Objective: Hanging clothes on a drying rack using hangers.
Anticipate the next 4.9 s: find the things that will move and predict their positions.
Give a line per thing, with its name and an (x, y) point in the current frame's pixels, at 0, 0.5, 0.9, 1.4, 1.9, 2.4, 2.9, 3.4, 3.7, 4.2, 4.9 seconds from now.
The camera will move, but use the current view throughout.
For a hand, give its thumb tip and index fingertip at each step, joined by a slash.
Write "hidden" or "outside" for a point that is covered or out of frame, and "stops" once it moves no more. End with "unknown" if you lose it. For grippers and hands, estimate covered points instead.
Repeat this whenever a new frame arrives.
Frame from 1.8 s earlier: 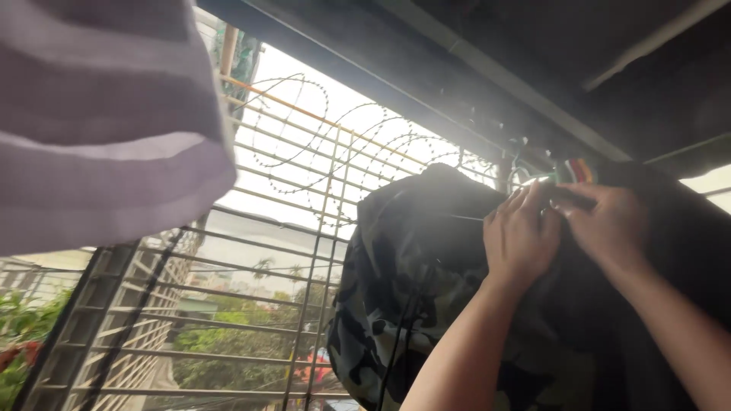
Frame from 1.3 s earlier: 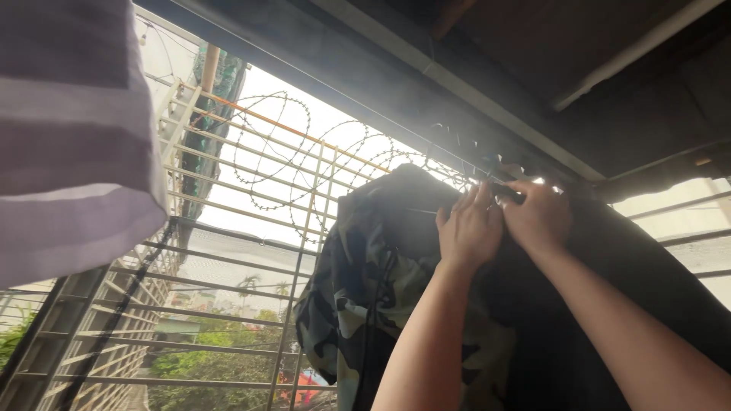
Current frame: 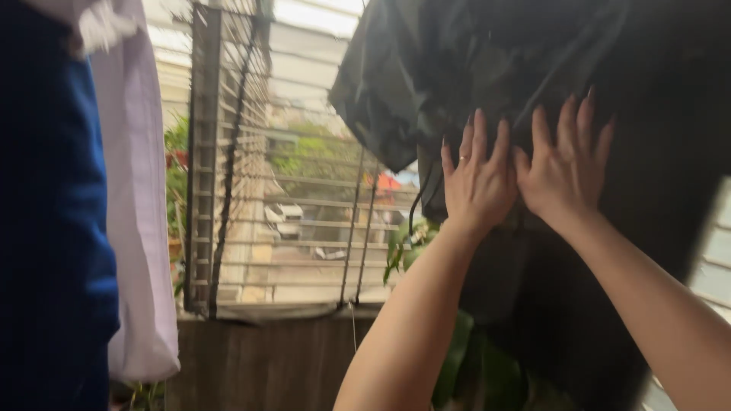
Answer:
left hand: (515, 160)/(506, 121) (598, 274)/(600, 245) (670, 348)/(670, 315) outside outside unknown
right hand: (516, 149)/(540, 108) (603, 270)/(622, 240) (672, 345)/(694, 316) outside outside unknown

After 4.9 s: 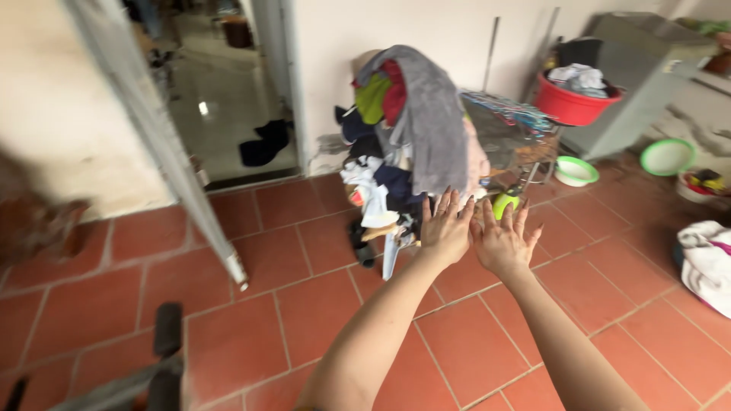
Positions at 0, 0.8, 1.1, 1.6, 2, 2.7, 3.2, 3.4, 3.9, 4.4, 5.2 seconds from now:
white polo shirt with striped collar: (574, 75) (574, 75) (574, 75) (574, 75) (574, 75) (574, 75) (574, 75) (574, 75) (574, 75) (574, 75) (556, 87)
left hand: (465, 227)/(471, 200) (561, 193)/(573, 173) (616, 181)/(622, 161) (646, 162)/(652, 148) (650, 132)/(651, 121) (636, 98)/(635, 87) (608, 81)/(605, 72) (600, 74)/(596, 66) (593, 66)/(590, 59) (571, 77)/(574, 68) (567, 90)/(551, 87)
right hand: (471, 218)/(488, 202) (576, 194)/(597, 182) (625, 188)/(644, 173) (656, 167)/(675, 155) (656, 136)/(673, 125) (645, 101)/(654, 90) (613, 79)/(619, 73) (604, 74)/(610, 69) (599, 62)/(601, 57) (580, 73)/(579, 61) (563, 93)/(559, 92)

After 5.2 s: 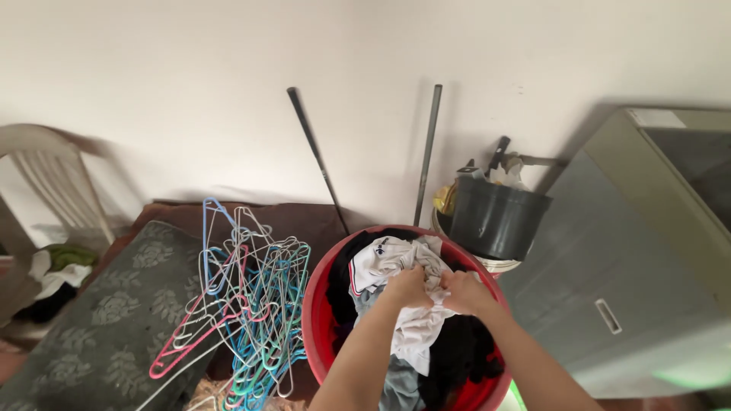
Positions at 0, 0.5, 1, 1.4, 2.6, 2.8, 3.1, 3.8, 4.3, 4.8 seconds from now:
white polo shirt with striped collar: (409, 291) (411, 297) (419, 299) (423, 259) (399, 242) (396, 242) (397, 243) (422, 210) (406, 204) (415, 173)
left hand: (436, 307)/(421, 275) (393, 275)/(389, 269) (414, 235)/(404, 231) (421, 212)/(413, 200) (402, 159)/(383, 157) (413, 148)/(388, 154) (373, 116)/(378, 135) (417, 144)/(381, 94) (366, 120)/(359, 111) (350, 91)/(352, 86)
right hand: (443, 301)/(443, 289) (417, 280)/(408, 251) (407, 254)/(412, 247) (449, 210)/(443, 184) (427, 153)/(445, 135) (418, 153)/(440, 143) (401, 128)/(423, 126) (437, 111)/(424, 100) (447, 128)/(452, 111) (449, 119)/(471, 102)

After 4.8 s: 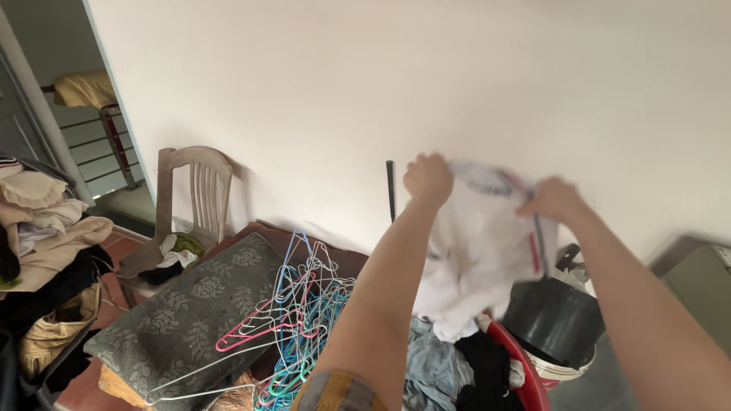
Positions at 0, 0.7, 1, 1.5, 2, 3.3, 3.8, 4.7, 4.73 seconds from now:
white polo shirt with striped collar: (477, 249) (517, 201) (524, 197) (475, 308) (464, 351) (467, 343) stops
left hand: (437, 166)/(440, 164) (492, 106)/(490, 97) (505, 96)/(498, 94) (443, 242)/(437, 241) (431, 310)/(423, 287) (335, 306)/(328, 291) (317, 341)/(311, 335) (300, 332)/(282, 319) (300, 333)/(280, 316)
right hand: (516, 206)/(539, 198) (597, 112)/(604, 96) (625, 101)/(629, 81) (513, 264)/(517, 253) (486, 320)/(486, 310) (333, 304)/(341, 285) (312, 336)/(308, 319) (305, 344)/(304, 334) (306, 342)/(304, 329)

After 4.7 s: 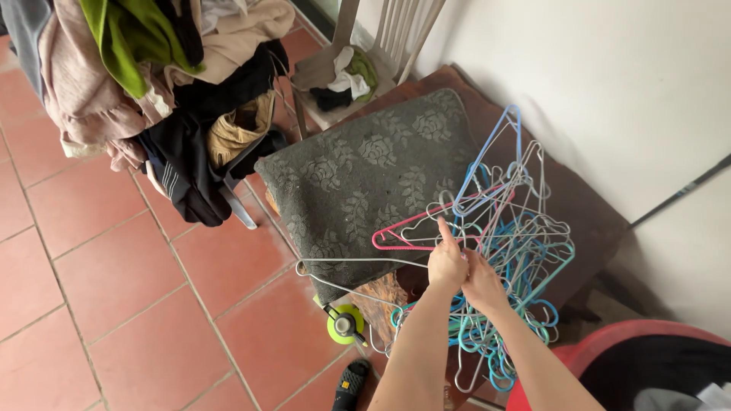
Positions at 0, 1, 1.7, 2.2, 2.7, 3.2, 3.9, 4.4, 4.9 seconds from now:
white polo shirt with striped collar: (685, 404) (685, 404) (685, 404) (672, 410) outside outside outside outside outside
silver wire hanger: (474, 247) (663, 219) outside outside outside outside outside outside outside
left hand: (459, 261)/(442, 226) (606, 187)/(590, 191) outside outside/(710, 321) outside (729, 369)/(705, 358) outside outside outside
right hand: (458, 269)/(461, 250) (663, 198)/(665, 200) outside outside outside outside outside outside outside

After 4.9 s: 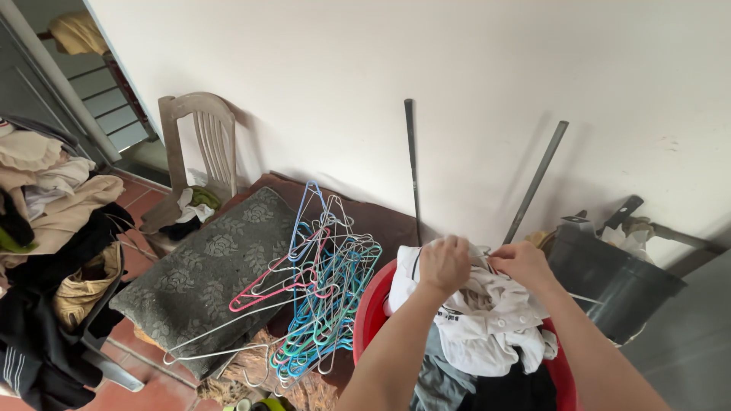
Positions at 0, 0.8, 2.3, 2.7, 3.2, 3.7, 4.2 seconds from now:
white polo shirt with striped collar: (482, 314) (473, 314) (469, 311) (477, 305) (475, 301) (471, 303) (490, 278)
silver wire hanger: (489, 260) (465, 259) (431, 261) (433, 255) (435, 247) (437, 239) (508, 205)
left hand: (466, 260)/(460, 255) (471, 262)/(468, 263) (472, 267)/(469, 271) (475, 263)/(478, 269) (480, 254)/(478, 250) (472, 240)/(473, 236) (488, 212)/(464, 179)
right hand: (484, 263)/(485, 259) (485, 270)/(487, 266) (536, 276)/(540, 278) (581, 242)/(573, 246) (545, 211)/(540, 215) (500, 244)/(510, 246) (566, 240)/(576, 243)

